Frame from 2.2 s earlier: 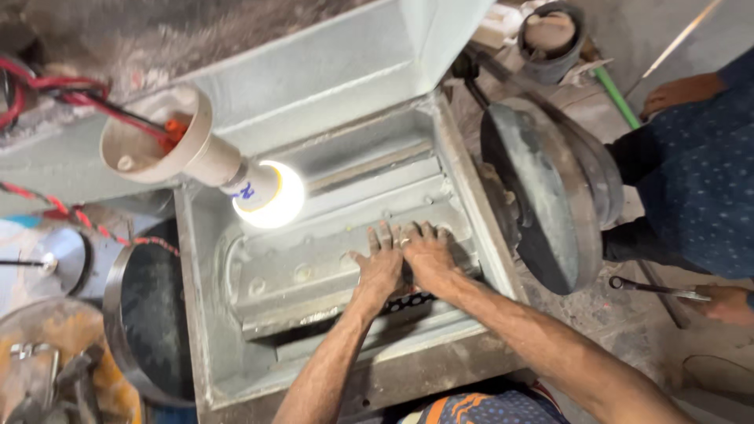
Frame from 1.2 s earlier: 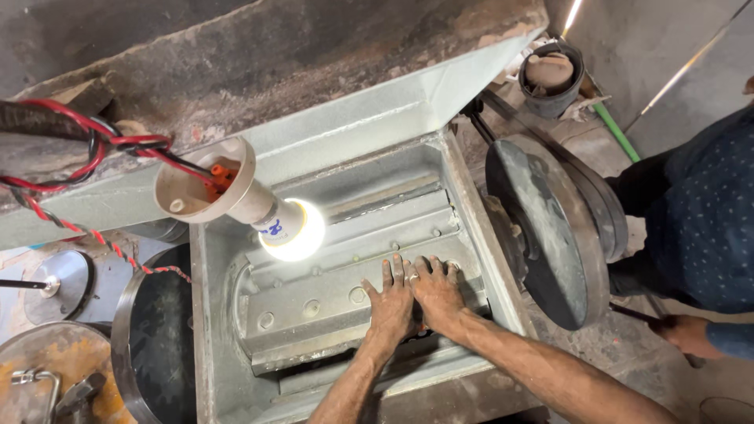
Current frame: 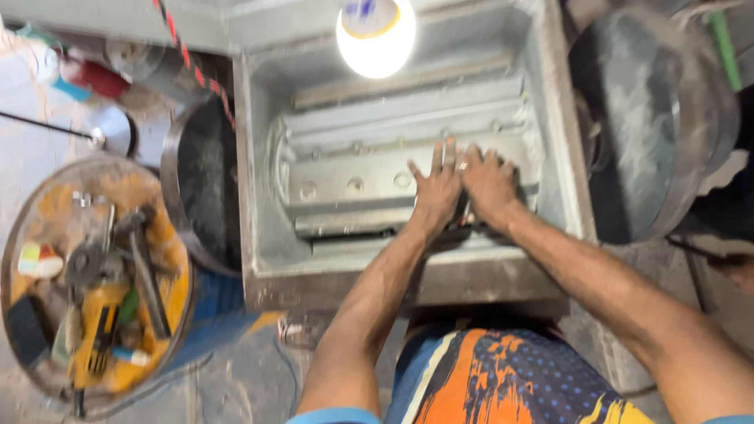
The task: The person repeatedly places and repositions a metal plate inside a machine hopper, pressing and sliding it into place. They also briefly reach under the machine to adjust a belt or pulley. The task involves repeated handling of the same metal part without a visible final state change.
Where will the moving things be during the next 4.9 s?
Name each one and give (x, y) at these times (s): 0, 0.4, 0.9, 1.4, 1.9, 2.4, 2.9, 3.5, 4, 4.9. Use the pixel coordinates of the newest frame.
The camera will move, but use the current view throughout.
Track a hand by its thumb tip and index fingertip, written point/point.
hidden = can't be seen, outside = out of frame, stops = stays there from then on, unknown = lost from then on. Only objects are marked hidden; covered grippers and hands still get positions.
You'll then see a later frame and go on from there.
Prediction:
grey metal rotor plate with bolts: (406, 180) (408, 184) (405, 181) (399, 183) (398, 181) (401, 190) (399, 189) (399, 183) (392, 185) (395, 189)
left hand: (454, 183)/(459, 151) (449, 185)/(459, 155) (448, 182)/(455, 150) (442, 183)/(451, 153) (443, 188)/(455, 154) (447, 203)/(454, 150) (440, 197)/(449, 148) (452, 212)/(449, 145) (442, 198)/(448, 142) (450, 207)/(454, 143)
right hand: (479, 192)/(464, 157) (478, 197)/(462, 163) (482, 212)/(463, 167) (479, 196)/(463, 174) (476, 188)/(461, 168) (475, 196)/(460, 168) (467, 174)/(474, 152) (486, 129)/(490, 116) (490, 132)/(499, 121) (490, 137)/(488, 132)

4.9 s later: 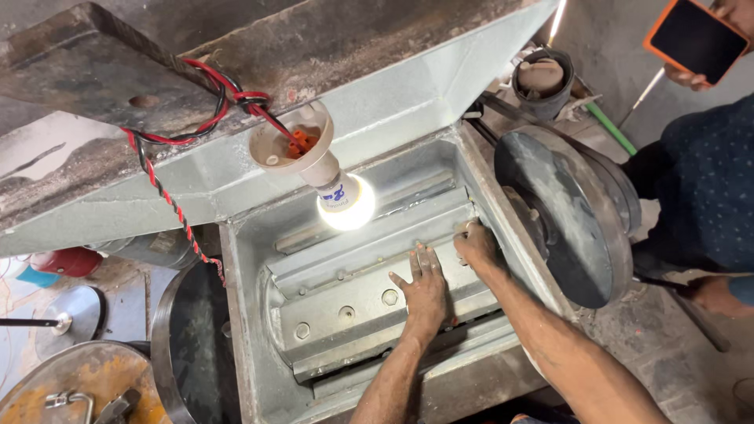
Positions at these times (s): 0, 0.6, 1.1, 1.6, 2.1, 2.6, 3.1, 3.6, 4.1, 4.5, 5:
left hand: (441, 304)/(429, 248) (436, 294)/(426, 250) (442, 322)/(438, 262) (438, 296)/(441, 263) (442, 295)/(443, 257) (446, 292)/(446, 250) (418, 318)/(415, 278) (415, 308)/(412, 269) (420, 308)/(417, 268) stops
right hand: (458, 235)/(455, 230) (453, 241)/(455, 238) (445, 247)/(449, 243) (447, 244)/(446, 239) (447, 243)/(447, 240) (450, 244)/(450, 241) (454, 317)/(432, 272) (459, 318)/(425, 266) (458, 317)/(425, 265) (445, 296)/(423, 265) (445, 298)/(422, 261)

